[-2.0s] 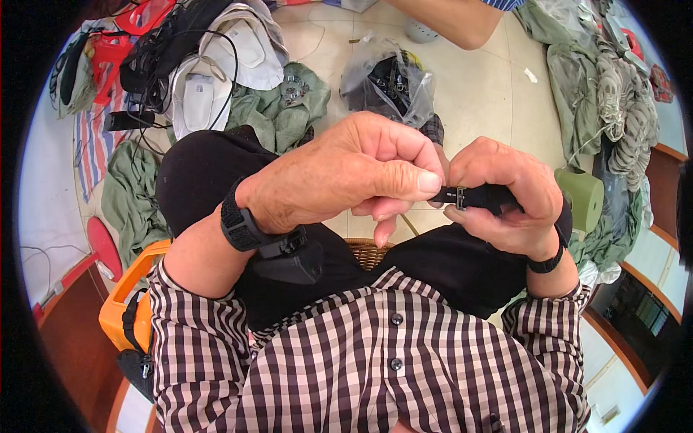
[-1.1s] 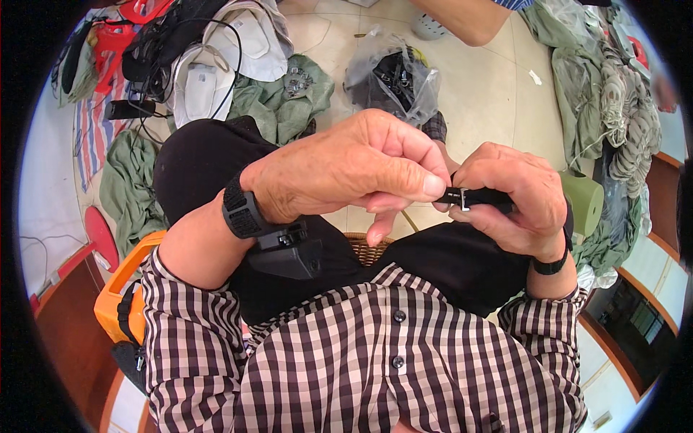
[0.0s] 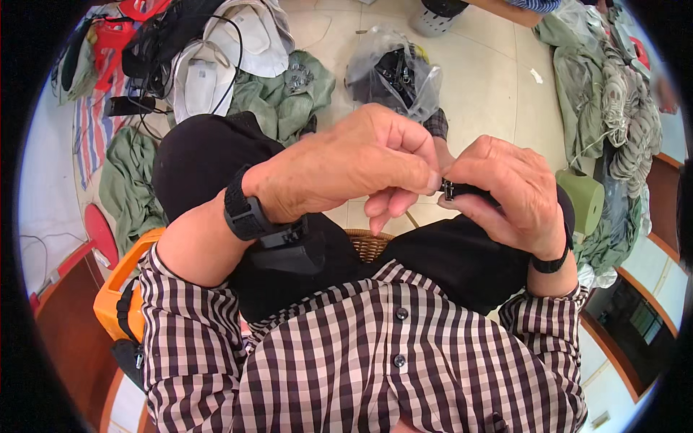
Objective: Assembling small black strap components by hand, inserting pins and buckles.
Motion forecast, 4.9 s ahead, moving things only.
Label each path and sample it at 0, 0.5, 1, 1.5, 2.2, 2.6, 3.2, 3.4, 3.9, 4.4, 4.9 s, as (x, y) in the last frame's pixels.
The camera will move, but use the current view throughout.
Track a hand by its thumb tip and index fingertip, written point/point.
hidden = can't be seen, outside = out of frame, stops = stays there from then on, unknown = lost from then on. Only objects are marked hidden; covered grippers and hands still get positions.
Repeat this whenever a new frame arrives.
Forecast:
black strap with metal buckle: (452, 189) (436, 189) (443, 184) (445, 167) (438, 151) (434, 133) (444, 120) (441, 119) (407, 84) (418, 78) (412, 77)
left hand: (441, 180)/(428, 191) (420, 176)/(416, 184) (430, 178)/(421, 193) (425, 176)/(417, 187) (432, 168)/(423, 179) (418, 132)/(416, 145) (416, 135)/(423, 119) (412, 136)/(419, 123) (405, 94)/(400, 107) (409, 88)/(412, 100) (391, 65)/(398, 78)
right hand: (453, 206)/(452, 171) (438, 203)/(444, 175) (441, 197)/(453, 169) (445, 184)/(444, 167) (439, 169)/(444, 157) (442, 147)/(442, 113) (453, 131)/(476, 116) (452, 132)/(477, 117) (421, 111)/(429, 67) (427, 96)/(433, 86) (437, 62)/(434, 66)

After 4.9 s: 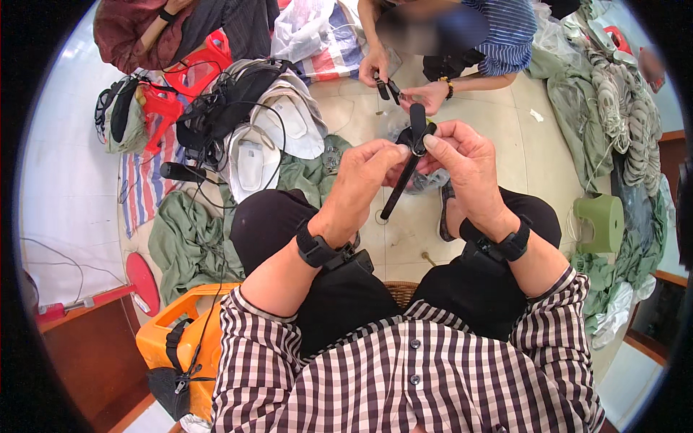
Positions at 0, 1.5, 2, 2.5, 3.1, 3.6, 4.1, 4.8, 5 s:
black strap with metal buckle: (415, 153) (236, 75) (224, 50) (225, 20) (229, 19) (227, 22) (263, 29) (270, 45) (273, 41)
left hand: (399, 147)/(406, 155) (231, 74)/(238, 75) (220, 48)/(225, 47) (223, 21)/(225, 22) (227, 19)/(227, 21) (225, 21)/(226, 23) (259, 30)/(263, 31) (269, 49)/(274, 49) (271, 43)/(275, 43)
right hand: (429, 138)/(429, 142) (350, 125)/(344, 124) (399, 123)/(391, 124) (428, 123)/(418, 124) (432, 119)/(427, 122) (432, 119)/(425, 121) (380, 99)/(373, 106) (276, 34)/(277, 36) (277, 31)/(279, 33)

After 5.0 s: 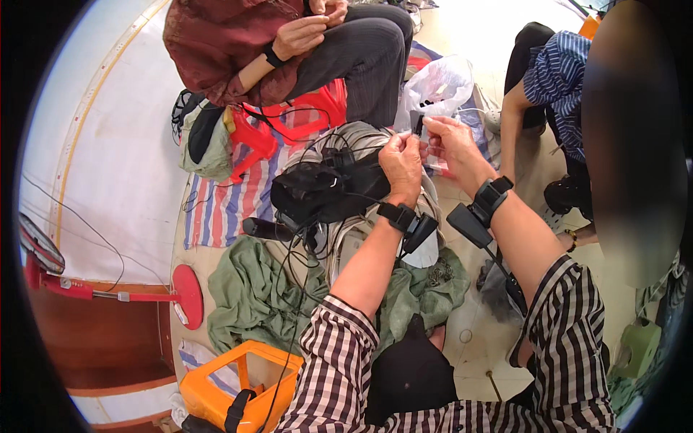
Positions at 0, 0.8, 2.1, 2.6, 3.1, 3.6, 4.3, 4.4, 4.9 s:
black strap with metal buckle: (417, 131) (418, 132) (415, 140) (408, 138) (403, 144) (393, 151) (404, 156) (404, 154) (406, 160)
left hand: (414, 133)/(418, 134) (416, 137)/(418, 137) (410, 148)/(411, 145) (409, 147)/(412, 147) (405, 152)/(406, 147) (394, 158)/(394, 155) (401, 160)/(403, 155) (402, 160)/(404, 155) (405, 167)/(407, 162)
right hand: (425, 120)/(424, 121) (427, 134)/(425, 138) (423, 143)/(419, 137) (414, 143)/(413, 143) (412, 144)/(408, 146) (405, 153)/(404, 155) (413, 157)/(417, 164) (412, 158)/(416, 164) (417, 152)/(412, 148)

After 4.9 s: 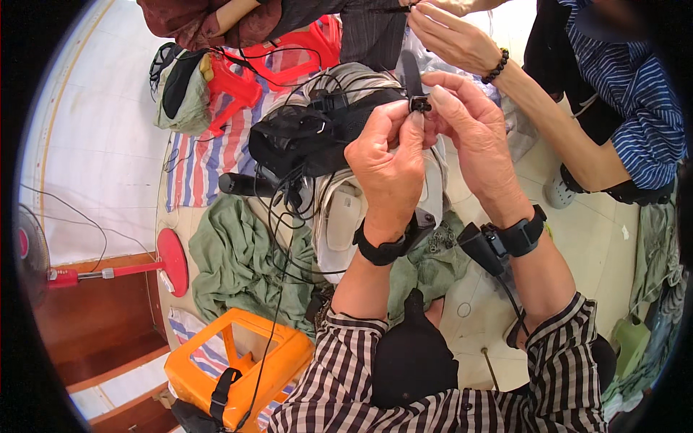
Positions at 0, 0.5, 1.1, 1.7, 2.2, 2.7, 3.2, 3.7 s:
black strap with metal buckle: (418, 103) (414, 107) (413, 105) (418, 111) outside outside outside (508, 123)
left hand: (417, 112)/(419, 106) (420, 121)/(419, 111) (419, 123)/(420, 113) (419, 120)/(423, 111) (326, 1)/(332, 4) outside (329, 6)/(333, 4) (490, 133)/(497, 118)
right hand: (436, 93)/(427, 88) (426, 109)/(415, 107) (422, 97)/(419, 99) (423, 85)/(418, 94) (439, 176)/(430, 179) (473, 228)/(465, 230) (467, 234)/(459, 236) (548, 197)/(512, 204)

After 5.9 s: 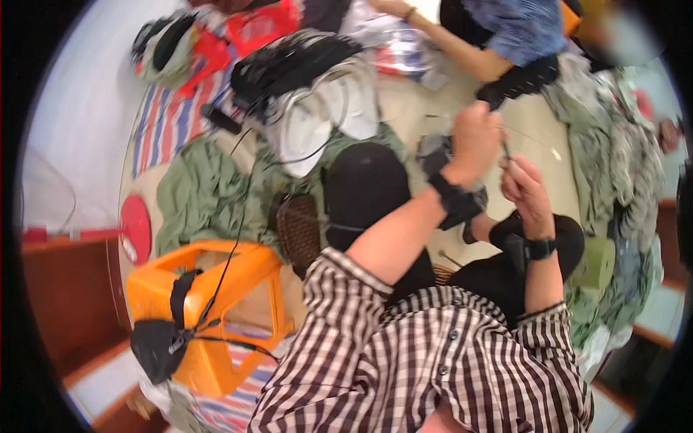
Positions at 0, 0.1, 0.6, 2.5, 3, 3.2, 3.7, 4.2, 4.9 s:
black strap with metal buckle: (505, 146) (501, 131) (492, 146) (459, 156) (463, 160) (465, 161) (459, 168) (448, 171) (458, 161)
left hand: (502, 117)/(500, 125) (502, 119)/(505, 125) (497, 134)/(491, 144) unknown
right hand: (517, 164)/(505, 164) (517, 168)/(505, 169) (507, 173)/(500, 178) (463, 172)/(458, 171) (470, 171)/(467, 167) (472, 173)/(470, 169) (466, 178)/(463, 173) (458, 180)/(454, 176) (454, 182)/(450, 180)

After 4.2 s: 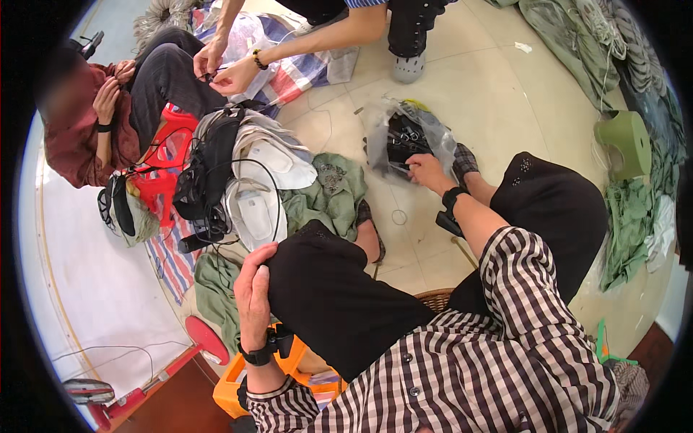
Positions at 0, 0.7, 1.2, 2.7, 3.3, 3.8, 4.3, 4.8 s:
black strap with metal buckle: (397, 165) (400, 148) (402, 136) (411, 131) (411, 133) (417, 137) (420, 130) (405, 134)
right hand: (413, 166)/(407, 164) (411, 171)/(407, 170) (419, 144)/(413, 139) (426, 136)/(422, 132) (428, 135)/(424, 133) (430, 137)/(426, 136) (433, 135)/(430, 131) (420, 147)/(420, 137)

